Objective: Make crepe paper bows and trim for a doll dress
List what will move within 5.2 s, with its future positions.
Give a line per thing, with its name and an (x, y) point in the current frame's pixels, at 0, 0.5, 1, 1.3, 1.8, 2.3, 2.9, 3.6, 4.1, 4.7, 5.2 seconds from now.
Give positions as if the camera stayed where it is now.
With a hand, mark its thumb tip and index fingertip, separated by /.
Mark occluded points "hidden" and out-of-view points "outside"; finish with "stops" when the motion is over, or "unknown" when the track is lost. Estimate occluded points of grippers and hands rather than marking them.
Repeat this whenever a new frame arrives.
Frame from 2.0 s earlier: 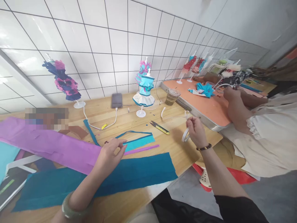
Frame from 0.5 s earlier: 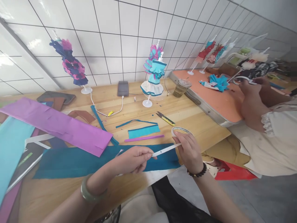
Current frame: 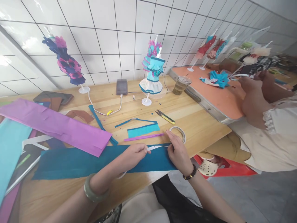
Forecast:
roll of white double-sided tape: (177, 135) (173, 135) (169, 138) stops
long white tape strip: (151, 149) (130, 166) (126, 170) (122, 174) (124, 174) (124, 174) (125, 174) (128, 177) stops
black and yellow thread snips: (166, 117) (166, 117) (166, 117) (166, 117) (163, 116) (165, 136) (158, 152) (162, 154) (160, 155) stops
wide dark teal crepe paper sheet: (105, 161) (105, 161) (100, 164) (92, 165) (94, 168) stops
left hand: (149, 149)/(151, 156) (151, 144)/(147, 149) (150, 144)/(146, 148) (148, 143)/(144, 147) (149, 144)/(146, 148) (149, 144)/(147, 147) (149, 143)/(149, 148) (153, 150)/(154, 149) (154, 150)/(154, 149) (153, 150)/(154, 150) (155, 153)/(156, 145)
right hand: (173, 145)/(166, 131) (169, 145)/(166, 128) (150, 167)/(146, 162) (133, 181)/(129, 179) (168, 118)/(165, 115) (169, 140)/(164, 135) (158, 160)/(158, 151) (162, 161)/(162, 153) (163, 162)/(161, 155) stops

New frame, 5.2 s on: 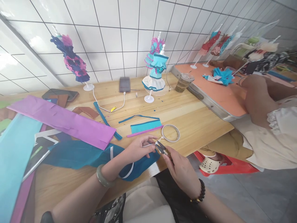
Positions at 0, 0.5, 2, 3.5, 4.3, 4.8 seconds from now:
long white tape strip: (132, 168) (133, 169) (140, 165) (143, 163) (136, 162) (141, 161)
black and yellow thread snips: (162, 149) (163, 149) (193, 126) stops
thin pink crepe paper strip: (145, 131) (145, 131) (145, 131) (145, 132) (123, 116) (123, 117)
left hand: (157, 146)/(158, 139) (157, 147)/(158, 147) (157, 148)/(155, 142) (138, 135)/(136, 137) (124, 121)/(123, 118) (147, 138)/(147, 134)
right hand: (165, 157)/(163, 148) (166, 156)/(163, 149) (158, 143)/(158, 140) (166, 142)/(163, 140) (159, 136)/(156, 135) (156, 136)/(154, 136)

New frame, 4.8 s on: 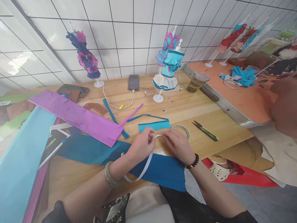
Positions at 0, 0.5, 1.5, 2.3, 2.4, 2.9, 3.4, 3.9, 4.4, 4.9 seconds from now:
long white tape strip: (148, 162) (138, 166) (156, 134) (157, 135) (154, 132) (147, 128) (147, 129) stops
left hand: (156, 139)/(155, 135) (154, 137)/(151, 138) (149, 134)/(146, 135) (150, 136)/(148, 138) (149, 133)/(146, 136) (141, 129)/(137, 133) stops
right hand: (165, 137)/(163, 137) (162, 138)/(160, 138) (168, 138)/(168, 131) (180, 134)/(180, 132) (180, 132)/(178, 132) (176, 125)/(176, 127) (177, 123)/(180, 128) (174, 124)/(179, 127) (174, 125)/(181, 128) (174, 125)/(182, 128)

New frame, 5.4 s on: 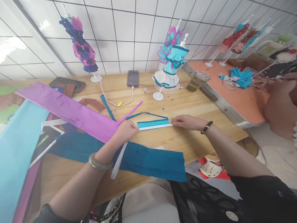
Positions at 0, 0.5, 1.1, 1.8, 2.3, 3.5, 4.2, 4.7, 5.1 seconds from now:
long white tape strip: (145, 128) (145, 128) (145, 128) (145, 129) (145, 128) (145, 126) (142, 124) (143, 124) (131, 145)
small turquoise paper rectangle with dark trim: (154, 125) (154, 125) (154, 125) (154, 125) (154, 125) (155, 122) (153, 119) (153, 120) (153, 117)
right hand: (173, 124)/(180, 127) (173, 124)/(180, 127) (173, 125)/(180, 127) (172, 125)/(180, 127) (173, 125)/(180, 127) (177, 120)/(183, 125) (175, 116)/(174, 115) (173, 119)/(172, 118) (145, 126)/(143, 132)

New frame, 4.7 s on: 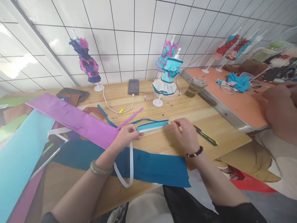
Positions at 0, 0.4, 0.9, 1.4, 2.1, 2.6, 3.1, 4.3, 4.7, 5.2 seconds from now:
long white tape strip: (143, 131) (132, 152) (129, 159) (149, 149) (153, 151) (158, 148) (174, 148) (191, 128) (179, 139) (169, 144)
left hand: (142, 131)/(135, 133) (144, 134)/(137, 136) (147, 139)/(140, 140) (144, 132)/(140, 132) (143, 130)/(145, 133) (139, 126)/(141, 129) (137, 124)/(138, 128) (138, 124)/(137, 128) (138, 126)/(136, 128) (140, 127)/(137, 126)
right hand: (173, 124)/(172, 124) (145, 132)/(143, 138) (142, 134)/(141, 137) (145, 135)/(144, 136) (144, 133)/(143, 134) (150, 131)/(149, 133) (168, 127)/(167, 128) (202, 126)/(199, 125) (182, 129)/(180, 123) (173, 128)/(169, 126)

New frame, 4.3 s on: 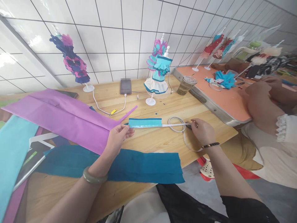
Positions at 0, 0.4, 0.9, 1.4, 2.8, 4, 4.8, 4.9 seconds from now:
long white tape strip: (183, 125) (172, 137) (163, 143) (167, 148) (169, 143) (167, 144) stops
small turquoise paper rectangle with dark trim: (145, 123) (144, 124) (147, 125) (151, 132) (151, 127) (151, 132) (148, 128) (148, 128)
thin bent dark teal paper strip: (137, 120) (137, 120) hidden hidden (137, 141) (142, 143) (126, 135) (117, 136)
left hand: (130, 125)/(130, 129) (131, 127)/(129, 129) (133, 128)/(130, 127) (139, 135)/(137, 127) (137, 131)/(125, 136) (137, 136)/(137, 137) (127, 129)/(125, 127) (119, 133)/(116, 135)
right hand: (194, 123)/(191, 122) (175, 127)/(173, 121) (166, 127)/(163, 125) (169, 131)/(165, 127) (169, 128)/(166, 123) (165, 129)/(161, 124) (164, 126)/(168, 131) (164, 126)/(168, 131)

